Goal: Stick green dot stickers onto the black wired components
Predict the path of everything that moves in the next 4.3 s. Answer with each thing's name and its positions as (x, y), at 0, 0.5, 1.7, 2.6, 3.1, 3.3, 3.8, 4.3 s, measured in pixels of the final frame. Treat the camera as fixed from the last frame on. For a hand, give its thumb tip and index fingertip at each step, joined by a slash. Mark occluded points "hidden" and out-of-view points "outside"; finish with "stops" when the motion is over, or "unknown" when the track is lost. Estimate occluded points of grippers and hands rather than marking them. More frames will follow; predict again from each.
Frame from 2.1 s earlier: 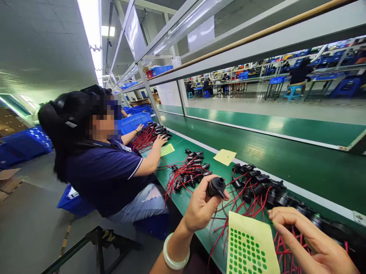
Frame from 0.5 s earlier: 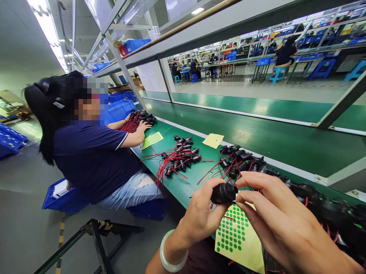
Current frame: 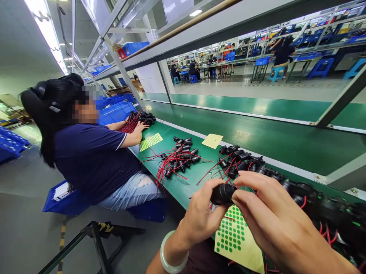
black component with red wires: (222, 195) (223, 194) (221, 201) (211, 197) (224, 203) (225, 203) (226, 201) (226, 208)
green dot sticker: (231, 199) (230, 196) hidden (214, 194) (225, 199) (226, 202) (227, 199) hidden
left hand: (224, 203)/(227, 187) (222, 201)/(226, 187) (223, 206)/(226, 189) (220, 203)/(216, 191) (232, 210)/(229, 200) (233, 212)/(230, 197) (237, 211)/(227, 195) (230, 220)/(223, 202)
right hand: (250, 201)/(235, 199) (243, 200)/(234, 198) (230, 211)/(219, 197) (236, 211)/(230, 203) (239, 214)/(234, 206) (237, 215)/(230, 208) (237, 224)/(240, 202) (236, 227)/(233, 212)

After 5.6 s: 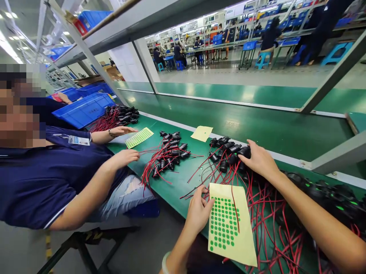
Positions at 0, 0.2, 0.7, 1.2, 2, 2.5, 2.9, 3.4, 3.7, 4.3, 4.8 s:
yellow sheet of green dot stickers: (230, 223) (231, 223) (207, 214) (219, 216) (226, 203) (230, 215) stops
black component with red wires: hidden hidden hidden hidden hidden hidden (172, 155) (190, 175) (207, 192) (210, 199) (208, 197)
left hand: (212, 199)/(208, 187) (214, 198)/(212, 187) (205, 195)/(196, 179) (204, 199)/(193, 182) (213, 187)/(201, 180) (179, 156)/(180, 152) (176, 152)/(177, 149) (197, 180)/(190, 166) (211, 198)/(206, 182) (213, 203)/(213, 186) (210, 202)/(209, 186)
right hand: (239, 154)/(246, 140) (239, 161)/(240, 148) (217, 209)/(212, 187) (216, 209)/(211, 197) (226, 194)/(221, 194) (238, 181)/(236, 181) (233, 178)/(232, 180) (234, 196)/(230, 199) (235, 210)/(226, 213) (237, 210)/(222, 204) (232, 210)/(215, 200)

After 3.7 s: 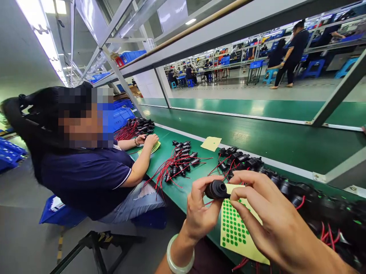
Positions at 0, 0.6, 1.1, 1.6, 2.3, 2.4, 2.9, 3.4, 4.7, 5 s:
black component with red wires: (216, 190) (217, 194) (215, 192) (215, 193) (223, 203) (223, 203) (222, 202) (221, 202) (241, 174) (239, 148)
left hand: (220, 196)/(216, 180) (222, 200)/(222, 182) (219, 199)/(218, 182) (221, 201)/(218, 183) (227, 208)/(221, 191) (227, 209)/(221, 191) (226, 207)/(222, 192) (224, 208)/(220, 191) (222, 198)/(214, 187) (219, 207)/(217, 206)
right hand: (239, 200)/(232, 201) (241, 200)/(229, 194) (237, 200)/(223, 192) (238, 210)/(222, 200) (228, 203)/(232, 195) (230, 205)/(232, 195) (232, 205)/(230, 197) (231, 209)/(221, 203) (236, 183)/(242, 156) (233, 147)/(237, 139)

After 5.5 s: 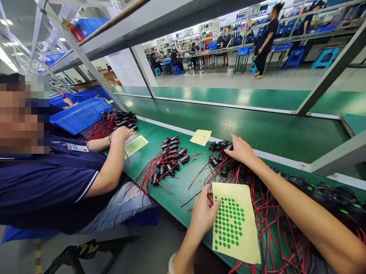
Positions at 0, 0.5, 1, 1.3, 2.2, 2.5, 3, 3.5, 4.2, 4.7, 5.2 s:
yellow sheet of green dot stickers: (234, 221) (230, 219) (225, 229) (229, 233) (253, 231) stops
black component with red wires: (229, 147) (229, 149) (238, 157) (238, 157) hidden hidden hidden hidden hidden hidden hidden
black component with red wires: hidden hidden hidden hidden hidden (179, 152) (179, 143) (207, 196) (221, 208) (221, 207) (220, 211)
green dot sticker: hidden hidden hidden (225, 209) (254, 188) (247, 184) (247, 191) (247, 204) (241, 227) hidden hidden
left hand: (218, 202)/(210, 187) (214, 195)/(208, 183) (213, 195)/(210, 184) (226, 213)/(225, 203) (193, 163)/(192, 160) (184, 151)/(181, 148) (184, 145)/(182, 141) (218, 209)/(215, 188) (229, 219)/(231, 200) (230, 218)/(228, 197) (224, 217)/(226, 196)
right hand: (225, 147)/(228, 140) (223, 151)/(225, 142) (219, 207)/(214, 200) (230, 208)/(224, 208) (259, 192)/(256, 193) (252, 186)/(249, 188) (249, 183)/(247, 187) (251, 204)/(245, 212) (246, 228)/(245, 237) (242, 219)/(241, 225) (235, 218)/(237, 211)

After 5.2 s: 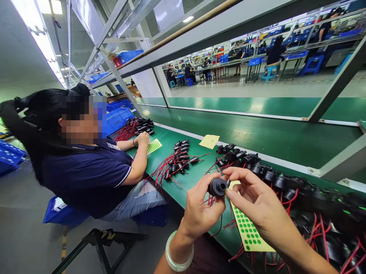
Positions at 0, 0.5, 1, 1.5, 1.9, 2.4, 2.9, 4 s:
black component with red wires: (218, 187) (218, 189) (221, 191) (226, 195) (223, 193) (225, 198) (221, 205) (199, 199)
green dot sticker: hidden hidden (227, 193) (227, 193) (226, 194) hidden hidden (212, 190)
left hand: (222, 197)/(223, 178) (224, 199)/(225, 181) (227, 202)/(230, 185) (228, 207)/(235, 187) (232, 208)/(234, 188) (232, 215)/(236, 194) (230, 219)/(233, 202) (213, 192)/(214, 197)
right hand: (227, 188)/(229, 186) (229, 189)/(228, 193) (233, 189)/(231, 192) (233, 196)/(222, 174) (241, 192)/(237, 187) (239, 195)/(237, 202) (235, 204)/(233, 208) (215, 187)/(214, 194)

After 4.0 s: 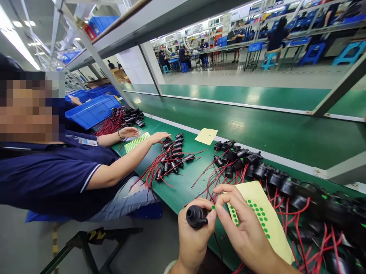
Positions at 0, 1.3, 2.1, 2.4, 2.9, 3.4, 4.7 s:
black component with red wires: (196, 217) (200, 216) (203, 221) (197, 225) (199, 222) (207, 229) (204, 227)
green dot sticker: (213, 207) (214, 231) (210, 229) (201, 224) (203, 229) (209, 236) (203, 229)
left hand: (215, 209)/(215, 213) (210, 208)/(206, 212) (203, 206)/(205, 215) (205, 212)/(204, 219) (210, 220)/(209, 226) (218, 226)/(214, 233) (222, 229)/(213, 232)
right hand: (218, 205)/(216, 213) (219, 228)/(222, 242) (212, 229)/(218, 243) (206, 232)/(215, 228) (211, 229)/(209, 227) (221, 240)/(212, 242) (235, 235)/(222, 229)

